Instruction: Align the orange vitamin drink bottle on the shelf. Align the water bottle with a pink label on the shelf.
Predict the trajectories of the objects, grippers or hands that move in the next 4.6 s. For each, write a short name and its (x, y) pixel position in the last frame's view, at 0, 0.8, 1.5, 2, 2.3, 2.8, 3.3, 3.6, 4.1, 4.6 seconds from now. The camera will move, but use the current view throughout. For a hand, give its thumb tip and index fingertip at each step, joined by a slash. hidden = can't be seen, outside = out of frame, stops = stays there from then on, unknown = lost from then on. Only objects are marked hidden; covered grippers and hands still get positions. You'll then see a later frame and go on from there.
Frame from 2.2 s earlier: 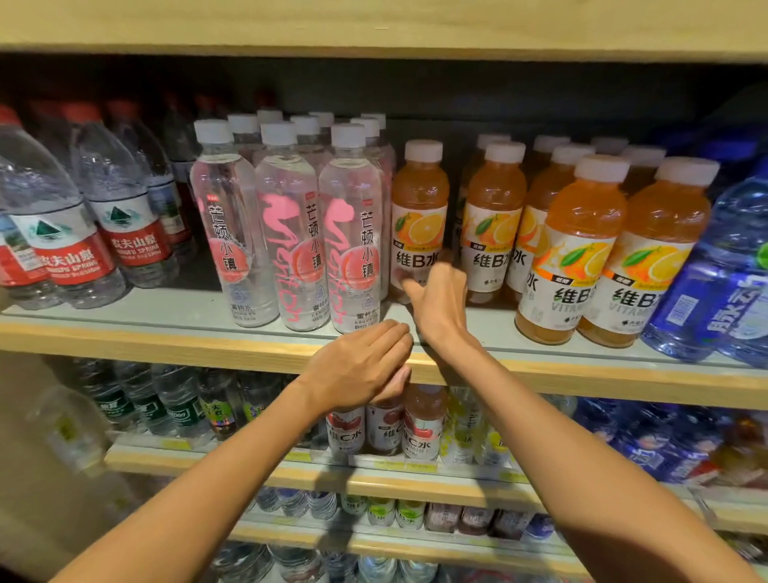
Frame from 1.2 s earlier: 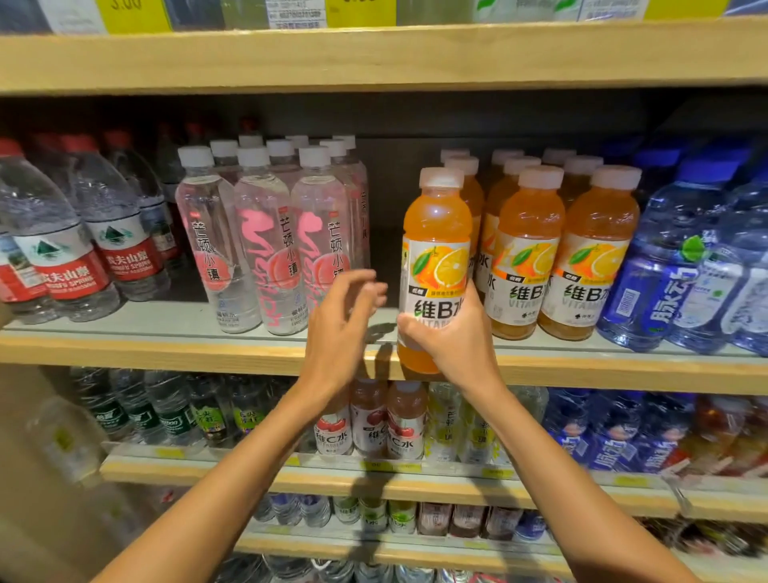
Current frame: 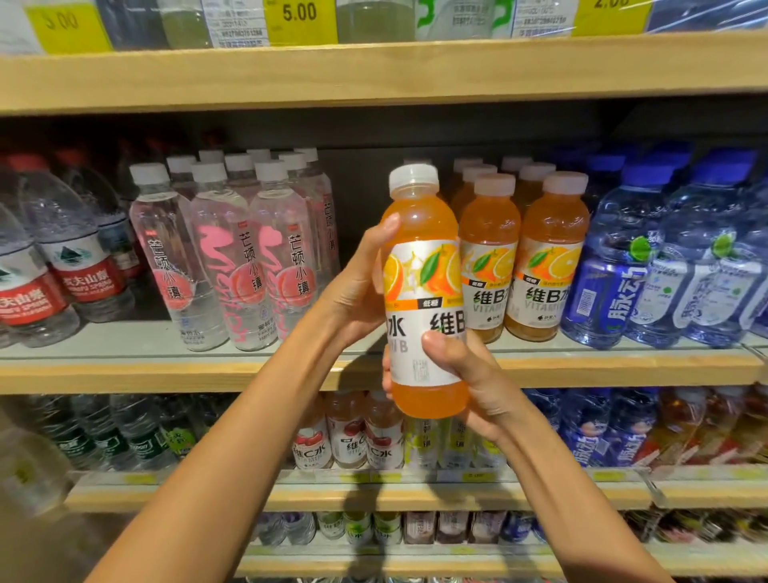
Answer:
orange vitamin drink bottle: (424, 292) (417, 283) (431, 280) (408, 289) (388, 295) (410, 291) (425, 272) (425, 270) (422, 263) (404, 264)
left hand: (421, 218)/(455, 232) (438, 222)/(452, 223) (409, 213)/(422, 225) (424, 224)/(420, 223) (391, 211)/(431, 219) (380, 245)/(399, 262) (372, 366)/(368, 350) (373, 367)/(368, 350) (358, 375)/(358, 361) (263, 375)/(272, 354)
right hand: (410, 342)/(382, 332) (446, 326)/(392, 321) (395, 340)/(421, 304) (393, 350)/(405, 315) (401, 361)/(373, 332) (378, 338)/(409, 298) (391, 310)/(452, 279) (403, 328)/(456, 301) (415, 321)/(452, 298) (281, 309)/(319, 285)

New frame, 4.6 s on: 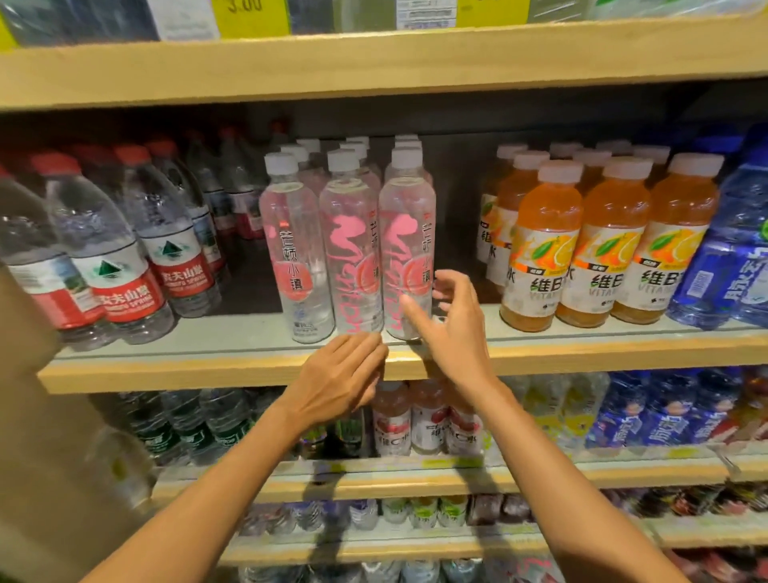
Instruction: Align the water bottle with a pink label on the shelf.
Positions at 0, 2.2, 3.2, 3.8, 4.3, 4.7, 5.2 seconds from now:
clear water bottle with pink label: (407, 244) (449, 307) (447, 321) (451, 281) (477, 244) (472, 235) (456, 212)
left hand: (375, 365)/(378, 343) (442, 191)/(468, 205) (442, 209)/(464, 217) (414, 243)/(430, 254) (425, 354)/(416, 339) stops
right hand: (401, 298)/(431, 273) (424, 388)/(397, 361) (421, 391)/(400, 344) (415, 333)/(440, 295) (436, 288)/(479, 259) (454, 296)/(496, 266) (457, 280)/(465, 281)

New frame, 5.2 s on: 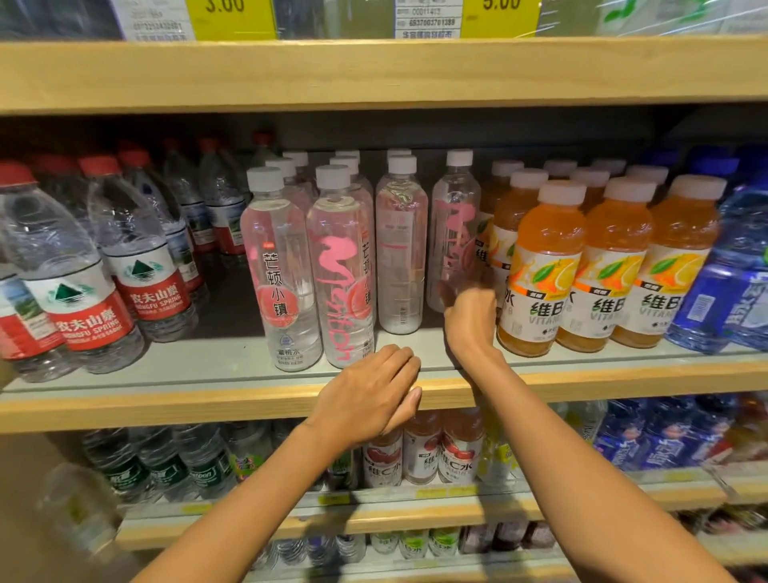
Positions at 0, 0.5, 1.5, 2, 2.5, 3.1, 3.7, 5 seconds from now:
clear water bottle with pink label: (454, 233) (473, 228) (473, 228) (473, 228) (473, 228) (473, 228) hidden hidden
clear water bottle with pink label: (401, 246) (401, 246) (444, 330) (449, 340) (454, 358) (484, 339) outside outside
left hand: (420, 383)/(412, 362) (419, 383)/(409, 361) (466, 235)/(426, 221) (457, 226)/(450, 198) (450, 235)/(482, 224) (483, 261)/(482, 233) outside outside
right hand: (451, 301)/(460, 301) (385, 287)/(405, 304) (398, 381)/(424, 320) (447, 403)/(380, 368) (409, 420)/(385, 385) (429, 394)/(444, 340) outside outside

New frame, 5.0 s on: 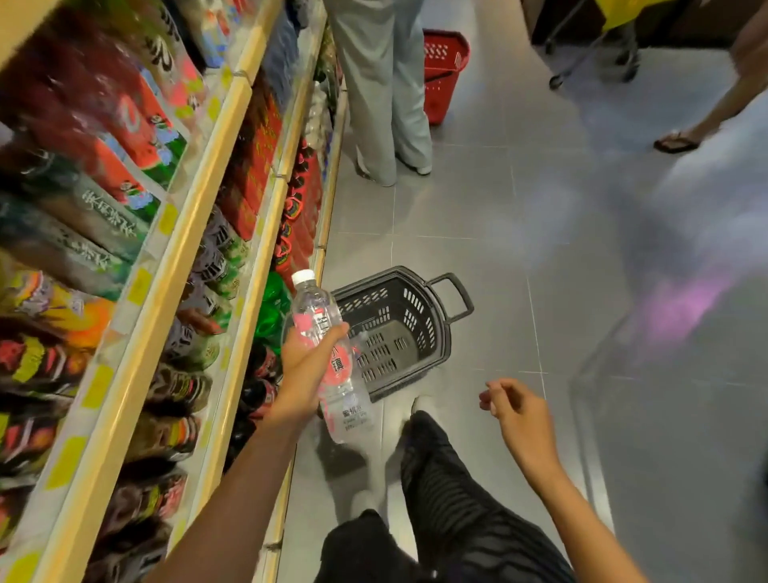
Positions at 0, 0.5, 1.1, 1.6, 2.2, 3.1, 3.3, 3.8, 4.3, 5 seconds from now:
clear water bottle with pink label: (330, 357) (358, 312) (398, 337) (403, 329) (401, 326) (401, 326) (401, 326) hidden hidden hidden
left hand: (346, 328)/(331, 316) (372, 294)/(354, 294) (407, 333)/(392, 325) (399, 321)/(395, 323) (358, 290)/(373, 296) (340, 529)/(353, 504) outside outside outside unknown
right hand: (490, 384)/(481, 391) (440, 295)/(439, 296) (424, 305)/(435, 297) (428, 305)/(439, 294) (442, 281)/(438, 291) (381, 368)/(391, 378) (381, 457)/(392, 465) outside outside unknown

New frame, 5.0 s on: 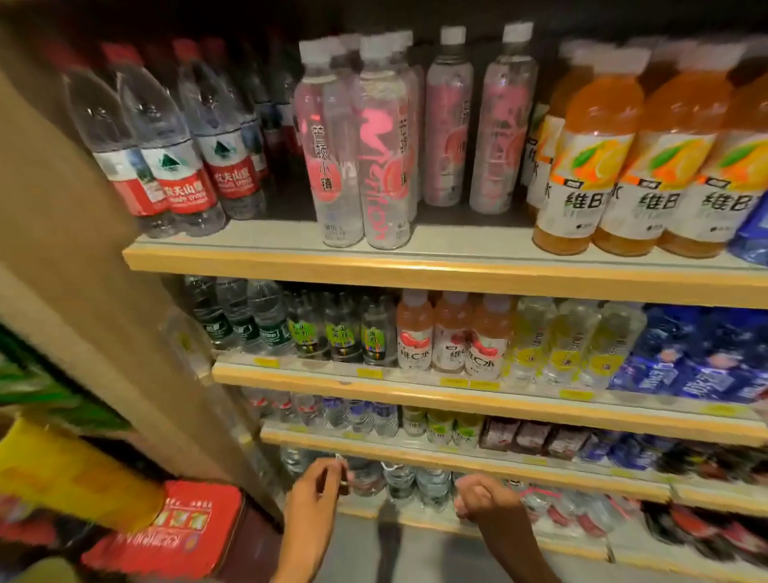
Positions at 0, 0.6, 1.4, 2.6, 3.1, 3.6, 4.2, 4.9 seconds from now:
clear water bottle with pink label: (384, 144) (384, 144) (384, 151) (402, 196) (389, 179) (397, 188) (431, 197) (614, 545)
left hand: (335, 465)/(352, 473) (332, 268)/(336, 262) (381, 276)/(401, 256) (385, 93)/(409, 112) (430, 69)/(430, 81) (405, 55)/(465, 101) (435, 100)/(459, 134) (659, 553)/(647, 536)
right hand: (470, 497)/(460, 497) (417, 221)/(417, 216) (378, 204)/(394, 192) (383, 251)/(410, 215) (397, 232)/(375, 231) (370, 259)/(369, 242) (392, 272)/(417, 222) outside

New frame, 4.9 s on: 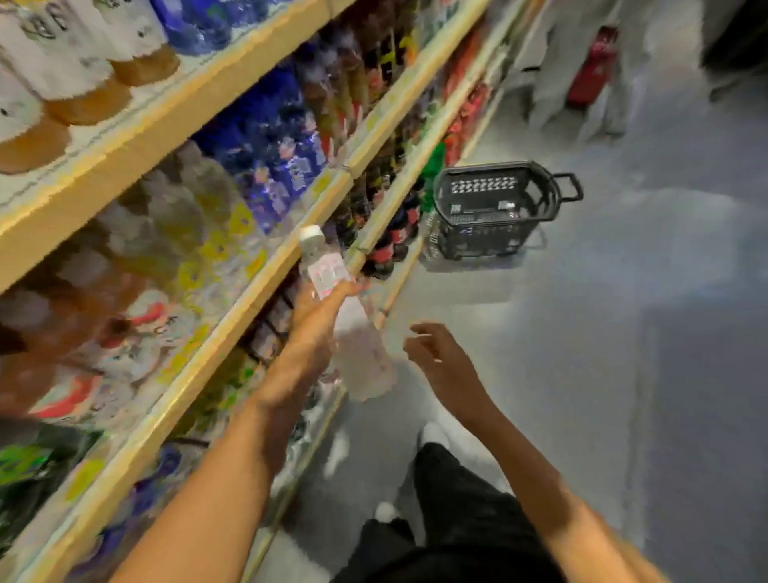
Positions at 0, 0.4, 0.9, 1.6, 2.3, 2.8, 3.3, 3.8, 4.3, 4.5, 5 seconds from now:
clear water bottle with pink label: (346, 315) (440, 297) (493, 169) (516, 104) (497, 209) (494, 224) (501, 209) (501, 209) (501, 209) (501, 209) hidden
left hand: (361, 288)/(353, 287) (459, 277)/(448, 276) (510, 154)/(498, 156) (529, 97)/(520, 96) (508, 206)/(495, 202) (504, 220)/(489, 218) (514, 166)/(512, 170) (523, 105)/(531, 109) (530, 140)/(539, 138) (535, 163)/(541, 161) (585, 266)/(578, 260)
right hand: (401, 339)/(406, 341) (552, 346)/(541, 347) (582, 219)/(575, 220) (584, 122)/(579, 124) (539, 189)/(547, 189) (540, 186)/(545, 184) (558, 158)/(561, 160) (584, 101)/(579, 106) (572, 105)/(575, 113) (555, 121)/(560, 126) (529, 203)/(535, 207)

